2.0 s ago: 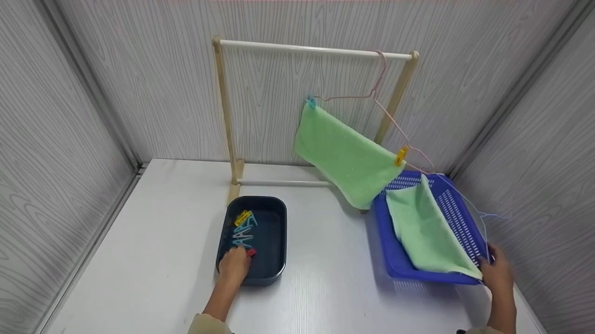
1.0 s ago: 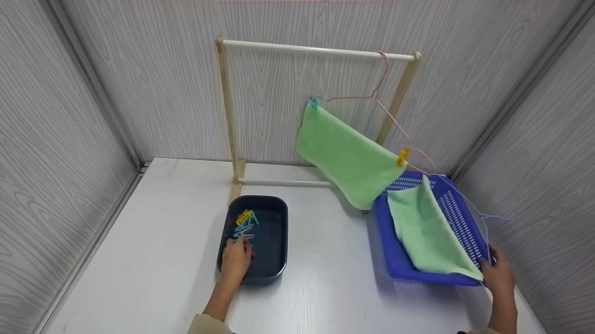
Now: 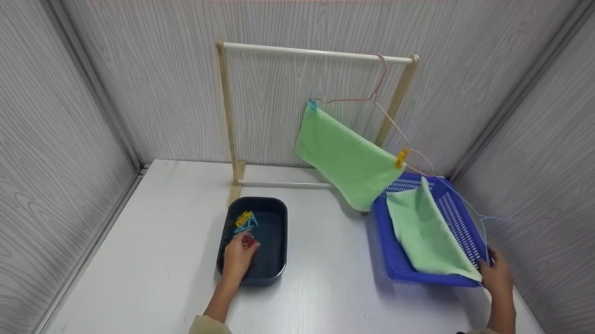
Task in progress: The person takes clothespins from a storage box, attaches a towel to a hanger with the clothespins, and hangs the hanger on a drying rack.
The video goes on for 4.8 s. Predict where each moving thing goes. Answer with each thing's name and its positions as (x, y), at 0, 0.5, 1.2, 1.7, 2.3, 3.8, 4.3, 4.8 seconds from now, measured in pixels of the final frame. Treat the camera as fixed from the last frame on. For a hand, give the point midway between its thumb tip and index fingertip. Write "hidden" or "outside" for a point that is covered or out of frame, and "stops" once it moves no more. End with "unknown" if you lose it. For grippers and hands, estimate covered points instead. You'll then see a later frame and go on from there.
blue wire hanger: (478, 220) (478, 220) (478, 221) (484, 215) (482, 205) (469, 205) (475, 207) (483, 201)
right hand: (482, 249) (484, 247) (487, 262) (492, 263) (489, 257) (480, 266) (479, 262) (487, 259)

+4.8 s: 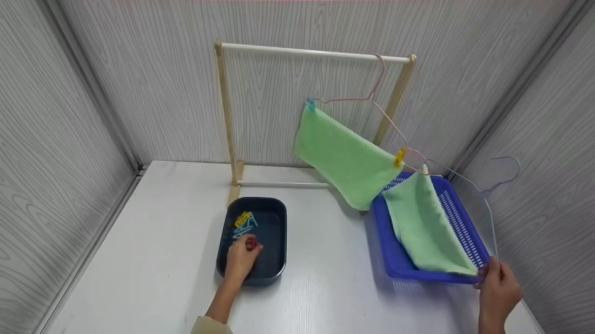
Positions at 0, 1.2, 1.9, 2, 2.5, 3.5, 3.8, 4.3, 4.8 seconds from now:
blue wire hanger: (481, 199) (525, 193) (525, 200) (521, 203) (470, 218) (431, 191) (421, 185) (403, 174) (396, 170)
light green towel: (426, 227) (455, 222) (458, 238) (459, 244) (445, 261) (420, 238) (408, 229) (392, 220) (382, 215)
red clothespin: (251, 243) (252, 243) (253, 244) (252, 244) (253, 243) (254, 241) (255, 239) (260, 236) (261, 233)
left hand: (255, 237) (255, 237) (256, 238) (256, 238) (257, 238) (258, 233) (259, 232) (261, 228) (265, 228)
right hand: (485, 256) (524, 267) (546, 284) (546, 287) (530, 291) (489, 243) (477, 235) (458, 223) (449, 216)

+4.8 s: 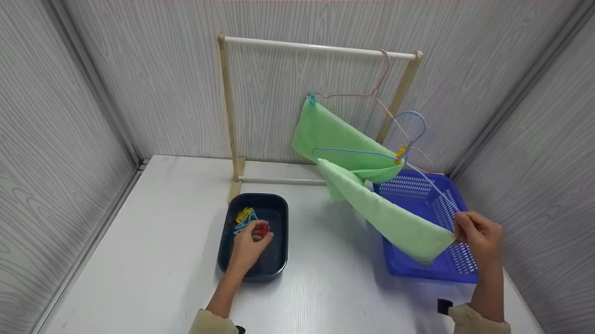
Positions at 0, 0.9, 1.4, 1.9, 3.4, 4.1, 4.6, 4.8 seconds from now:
blue wire hanger: (400, 168) (355, 162) (350, 164) (346, 165) (343, 171) (342, 171) (343, 174) (341, 176)
light green towel: (385, 212) (342, 218) (342, 219) (340, 220) (336, 227) stops
red clothespin: (262, 229) (265, 208) (268, 203) (267, 199) (261, 194) (258, 193) stops
left hand: (266, 224) (267, 203) (265, 196) (262, 192) (256, 188) stops
right hand: (452, 215) (417, 200) (414, 198) (413, 197) (412, 204) stops

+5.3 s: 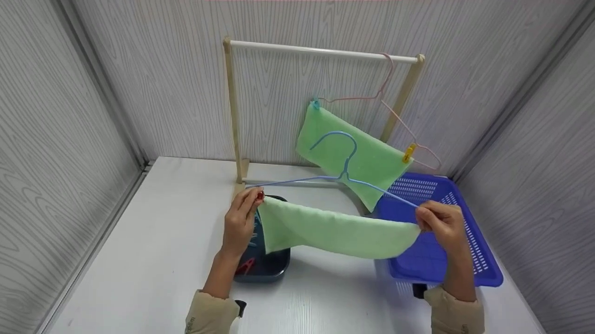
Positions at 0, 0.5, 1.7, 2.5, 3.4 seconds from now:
blue wire hanger: (342, 183) (344, 182) (343, 172) (349, 172) hidden
right hand: (413, 210) (413, 211) (402, 196) (409, 194) unknown

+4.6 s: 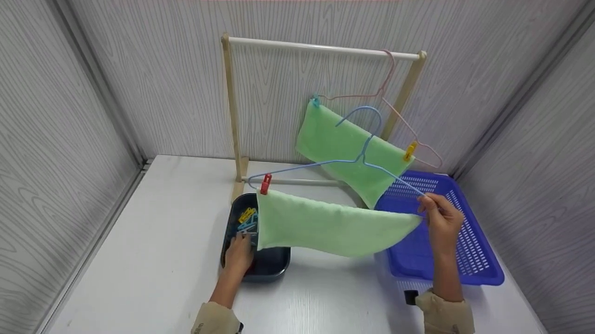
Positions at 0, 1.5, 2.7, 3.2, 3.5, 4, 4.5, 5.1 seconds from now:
pale blue clothespin: hidden hidden hidden (251, 228) (252, 229) (252, 223) (250, 215) (250, 208)
left hand: (247, 238) (257, 236) (253, 238) (252, 233) (252, 226) (251, 218) (250, 207) (252, 201)

